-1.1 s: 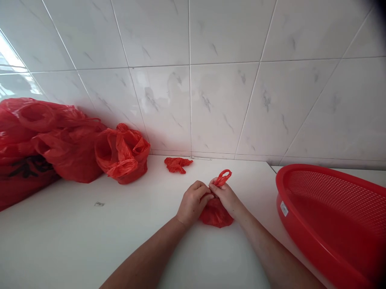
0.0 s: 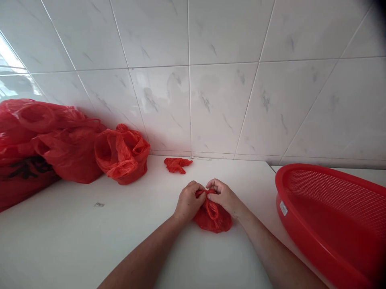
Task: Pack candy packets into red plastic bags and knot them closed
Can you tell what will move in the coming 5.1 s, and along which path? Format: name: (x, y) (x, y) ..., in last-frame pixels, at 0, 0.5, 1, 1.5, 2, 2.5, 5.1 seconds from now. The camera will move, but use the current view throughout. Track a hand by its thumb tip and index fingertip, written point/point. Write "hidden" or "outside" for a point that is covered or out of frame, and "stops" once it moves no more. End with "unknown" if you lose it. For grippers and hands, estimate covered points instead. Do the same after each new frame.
small filled red plastic bag: (213, 213) (212, 215) (213, 214) (212, 214) (214, 215) (208, 202) hidden
left hand: (202, 194)/(205, 196) (204, 195)/(206, 197) (204, 194)/(208, 197) (205, 195)/(209, 197) (208, 196)/(210, 200) (222, 215)/(225, 224) outside
right hand: (209, 195)/(207, 189) (212, 194)/(210, 194) (211, 195)/(211, 193) (212, 193)/(208, 193) (212, 190)/(211, 185) (216, 191)/(216, 184) (216, 189)/(215, 194)

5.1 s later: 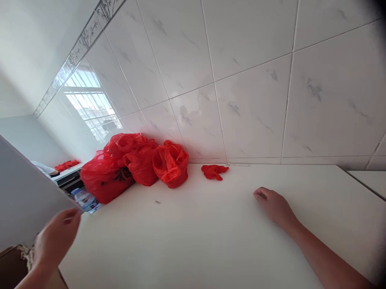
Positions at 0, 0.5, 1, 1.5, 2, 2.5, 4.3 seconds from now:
thin crumpled red plastic bag: (213, 172) (213, 172) (236, 178) (248, 184) (255, 180) (236, 185) (257, 200)
left hand: (78, 212)/(81, 214) (206, 178)/(211, 170) (229, 185)/(230, 186) (222, 183)/(221, 185) (207, 178)/(208, 185) (239, 193)/(220, 174) (219, 185)/(219, 185)
right hand: (258, 197)/(258, 202) (259, 196)/(257, 201) (255, 194)/(253, 186) (265, 183)/(266, 188) (295, 181)/(299, 180) (256, 204)/(249, 201) unknown

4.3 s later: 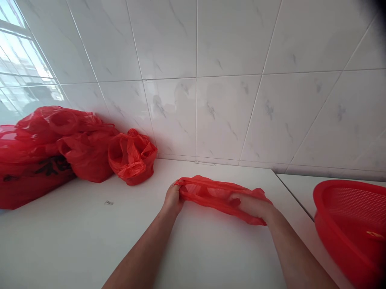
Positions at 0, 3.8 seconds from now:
left hand: (186, 184)/(186, 183) (192, 186)/(197, 182)

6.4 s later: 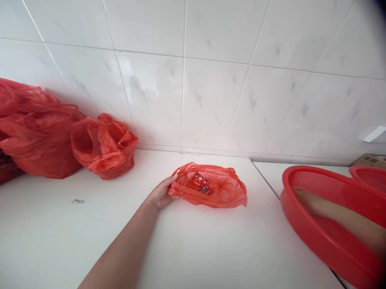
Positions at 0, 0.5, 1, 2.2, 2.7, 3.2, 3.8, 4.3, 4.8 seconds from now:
thin crumpled red plastic bag: (210, 187) (209, 187) (209, 187) (219, 190) (206, 181) (224, 182) (225, 196) (223, 211) (223, 210)
red candy packet with gold print: hidden hidden (308, 172) (218, 186) hidden hidden hidden hidden hidden
left hand: (178, 176)/(186, 175) (178, 176)/(186, 176) (178, 176)/(186, 176) (178, 176)/(186, 175) (162, 171)/(162, 171) (183, 164)/(175, 153) (187, 161)/(182, 168) (216, 194)/(215, 180) (205, 178)/(207, 182)

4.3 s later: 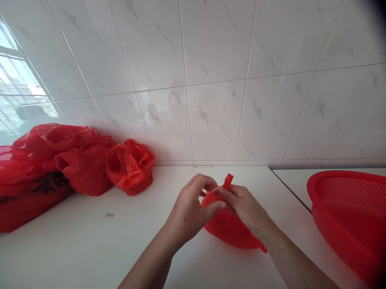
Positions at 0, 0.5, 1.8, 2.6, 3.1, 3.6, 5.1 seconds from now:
thin crumpled red plastic bag: (230, 222) (232, 222) (232, 218) (228, 219) (213, 206) (218, 210) (223, 214)
left hand: (222, 205)/(220, 191) (213, 190)/(215, 194) (212, 196)/(210, 199) unknown
right hand: (219, 187)/(219, 204) (225, 192)/(212, 190) (238, 186)/(234, 181) (239, 224)/(224, 202) (222, 204)/(222, 208) (225, 186)/(221, 187) (229, 187)/(224, 189)

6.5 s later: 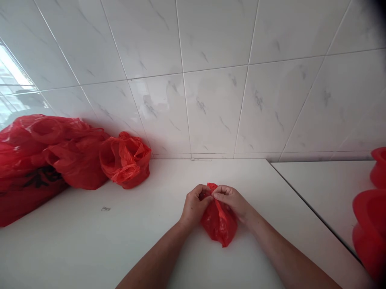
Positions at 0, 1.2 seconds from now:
left hand: (211, 197)/(212, 195) (212, 201)/(213, 205)

